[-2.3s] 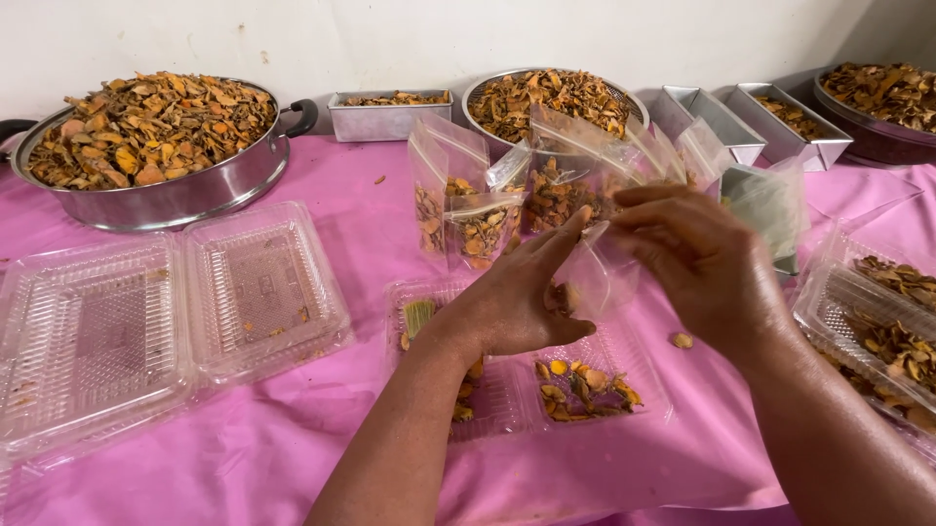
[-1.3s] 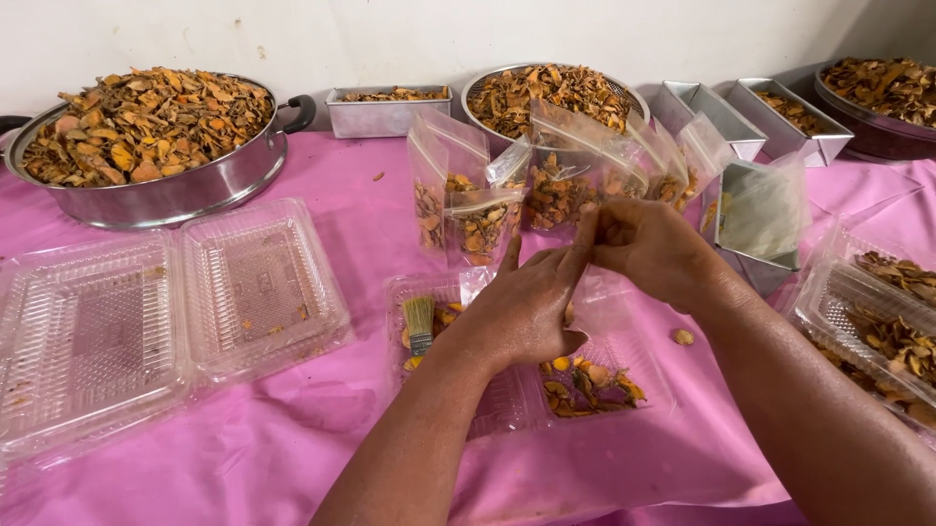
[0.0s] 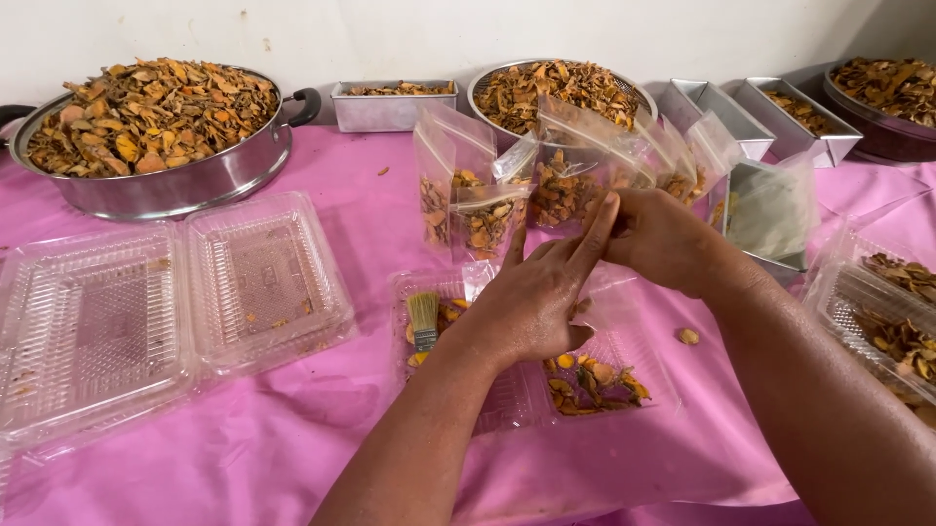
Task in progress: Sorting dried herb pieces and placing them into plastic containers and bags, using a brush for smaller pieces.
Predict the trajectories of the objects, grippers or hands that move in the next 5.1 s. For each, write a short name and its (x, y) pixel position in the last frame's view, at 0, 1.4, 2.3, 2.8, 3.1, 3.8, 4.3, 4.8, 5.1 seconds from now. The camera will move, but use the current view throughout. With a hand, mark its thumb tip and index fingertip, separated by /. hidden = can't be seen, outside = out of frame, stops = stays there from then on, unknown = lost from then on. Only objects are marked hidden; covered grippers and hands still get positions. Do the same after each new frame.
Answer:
clear zip bag with dried herbs: (597, 289) (573, 223) (593, 231) (593, 233) (592, 233) (596, 231) (553, 210) (585, 224) (586, 231)
small round dried herb piece: (687, 336) (602, 371) hidden hidden hidden hidden hidden hidden hidden
bunch of dried orange herb slices: (592, 384) (592, 384) (576, 378) (590, 371) (647, 267) hidden hidden hidden hidden
left hand: (580, 325)/(608, 195) (606, 265)/(505, 129) (612, 280)/(538, 133) (611, 283)/(543, 136) (615, 287)/(541, 138) (616, 284)/(549, 132) (593, 232)/(468, 109) (617, 273)/(519, 128) (617, 277)/(529, 129)
right hand: (573, 241)/(586, 242) (599, 388)/(585, 366) (582, 390)/(538, 361) (574, 367)/(567, 362) (655, 260)/(645, 254) (609, 208)/(598, 186) (638, 378)/(609, 354) (645, 365)/(618, 382) (646, 367)/(631, 384)

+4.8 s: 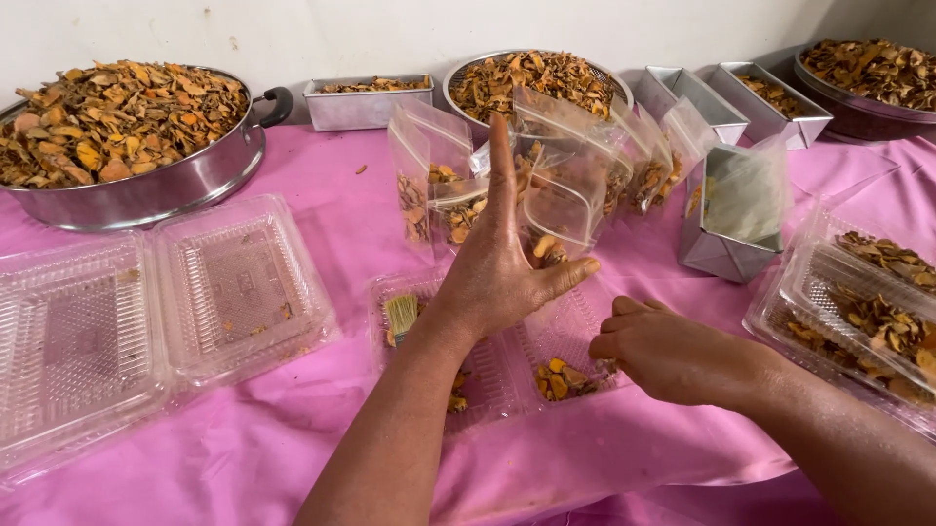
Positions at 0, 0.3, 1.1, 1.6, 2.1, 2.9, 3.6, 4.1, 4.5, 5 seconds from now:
pinch of dried brown herb pieces: (603, 373) (600, 373) (610, 179) hidden hidden hidden hidden hidden hidden hidden
pinch of dried orange herb slices: (557, 380) (557, 380) (557, 380) (557, 380) (557, 376) (655, 178) hidden hidden hidden hidden
pinch of small yellow and brown herb bits: hidden hidden hidden hidden hidden (575, 384) (575, 384) (578, 387) (578, 388) (657, 179)
left hand: (596, 265)/(490, 120) (596, 269)/(499, 121) (600, 285)/(524, 131) (596, 263)/(474, 111) (594, 260)/(473, 115) (603, 273)/(511, 116) (597, 253)/(469, 113) (587, 249)/(465, 118) (593, 251)/(467, 118) (594, 264)/(481, 125)
right hand: (629, 355)/(604, 372) (631, 356)/(617, 374) (628, 196)/(619, 160) (650, 202)/(638, 187) (551, 397)/(544, 398) (661, 182)/(655, 170) (611, 227)/(607, 226) (579, 398)/(572, 402) (573, 388)/(581, 399) (667, 185)/(664, 168)

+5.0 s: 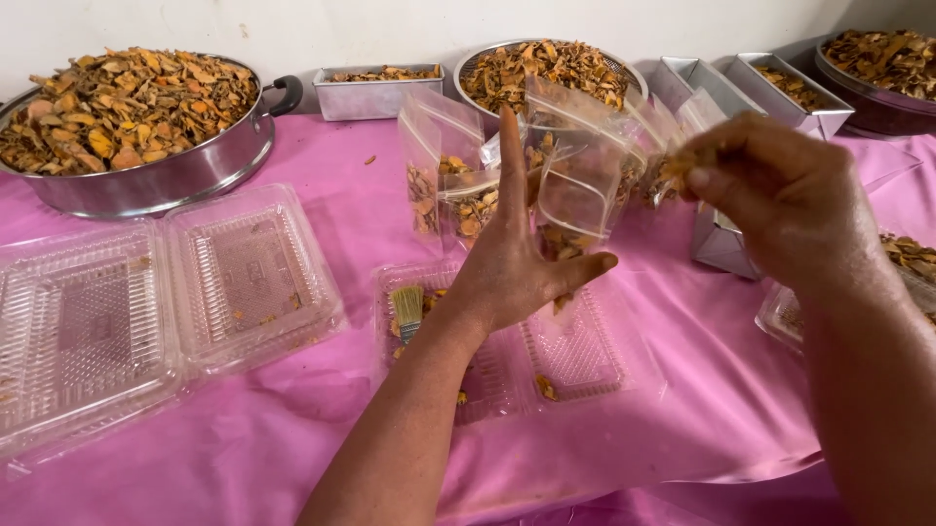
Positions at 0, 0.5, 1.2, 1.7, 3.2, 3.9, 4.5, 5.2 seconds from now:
clear zip bag with dried herbs: (578, 212) (580, 214) (565, 208) (561, 204) (545, 193) (544, 192) (544, 192) (555, 192)
left hand: (608, 258)/(496, 114) (615, 264)/(494, 112) (606, 245)/(479, 103) (605, 239)/(476, 101) (590, 225)/(458, 96) (589, 222)/(458, 97) (592, 221)/(453, 97) (595, 239)/(462, 99)
right hand: (686, 178)/(682, 161) (675, 152)/(665, 134) (546, 394)/(556, 392) (544, 397)/(539, 387) (539, 384)/(535, 386) (537, 397)/(539, 396) (595, 350)/(595, 345) (620, 121)/(589, 97)

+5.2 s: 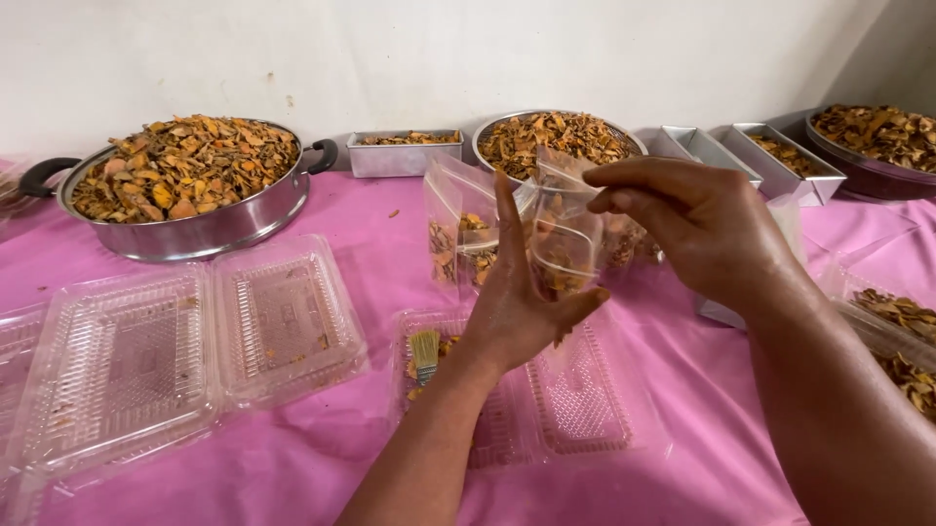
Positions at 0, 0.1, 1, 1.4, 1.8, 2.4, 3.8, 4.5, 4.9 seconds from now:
clear zip bag with dried herbs: (565, 251) (567, 254) (601, 272) (606, 272) (607, 274) (597, 289) (589, 289) (583, 286) (589, 293)
left hand: (600, 293)/(486, 173) (608, 296)/(495, 176) (585, 265)/(581, 277) (579, 251)/(580, 206) (581, 262)/(583, 274) (589, 269)/(586, 260) (574, 260)/(575, 259) (575, 255)/(574, 250) (562, 252)/(561, 255)
right hand: (619, 194)/(593, 173) (619, 204)/(595, 183) (636, 249)/(623, 239) (607, 281)/(591, 213) (631, 248)/(621, 238) (619, 272)/(614, 262) (613, 268)/(599, 263) (631, 261)/(624, 250) (638, 260)/(629, 254)

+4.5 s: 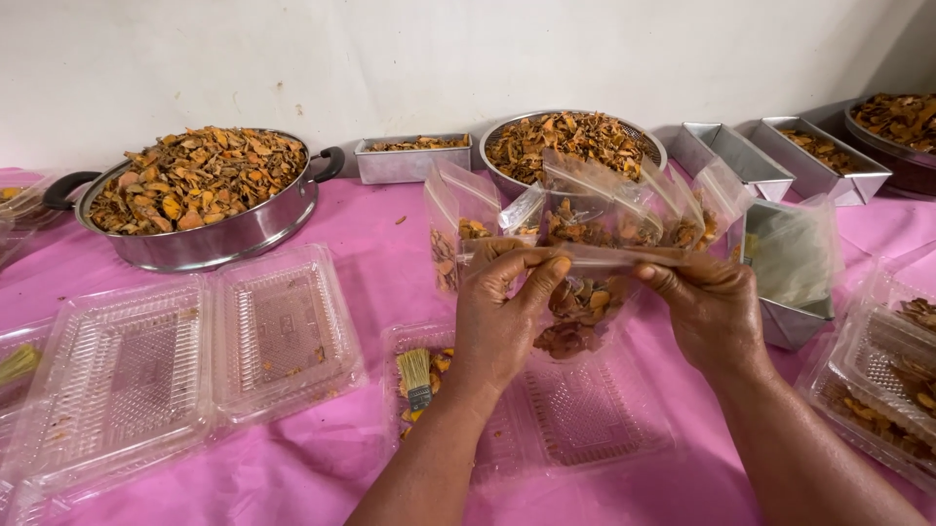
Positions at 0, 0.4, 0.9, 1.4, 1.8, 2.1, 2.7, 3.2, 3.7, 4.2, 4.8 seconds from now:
clear zip bag with dried herbs: (582, 298) (588, 306) (537, 249) (545, 222) (568, 218) (571, 219) (568, 269) (571, 278) (584, 278) (597, 281) (581, 266)
left hand: (569, 265)/(569, 260) (555, 263)/(555, 265) (483, 233)/(495, 227) (481, 235)/(492, 213) (503, 242)/(514, 225) (507, 236)/(521, 220) (617, 363)/(575, 230) (612, 372)/(571, 220) (618, 382)/(581, 220) (627, 392)/(592, 233) (612, 357)/(578, 228)
right hand: (636, 269)/(628, 257) (644, 268)/(635, 262) (656, 242)/(630, 230) (597, 285)/(600, 288) (622, 267)/(621, 272) (615, 275)/(610, 279) (600, 299)/(578, 279) (614, 286)/(590, 280) (594, 302)/(582, 293) (590, 307)/(576, 284) (595, 311)/(577, 294)

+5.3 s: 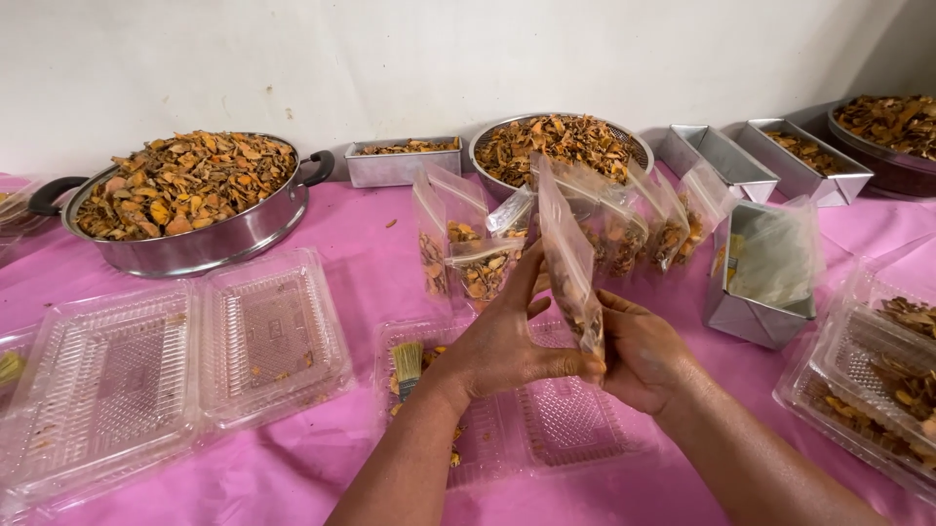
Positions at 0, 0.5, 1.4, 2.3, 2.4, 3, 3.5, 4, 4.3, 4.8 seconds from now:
clear zip bag with dried herbs: (572, 270) (584, 269) (612, 256) (584, 271) (610, 256) (575, 272) (589, 303) (789, 215) (751, 225) (697, 247)
left hand: (598, 363)/(563, 233) (610, 363)/(564, 230) (554, 298)/(554, 266) (557, 300)/(555, 293) (568, 291)/(560, 272) (541, 279)/(537, 277) (548, 280)/(544, 274) (563, 294)/(565, 250) (570, 303)/(576, 256) (559, 289)/(568, 240)
right hand: (585, 309)/(562, 294) (573, 306)/(567, 289) (640, 279)/(642, 241) (602, 279)/(602, 261) (626, 262)/(629, 253) (609, 273)/(580, 267) (609, 267)/(595, 276) (844, 195)/(826, 192) (813, 199)/(787, 198) (676, 241)/(724, 204)

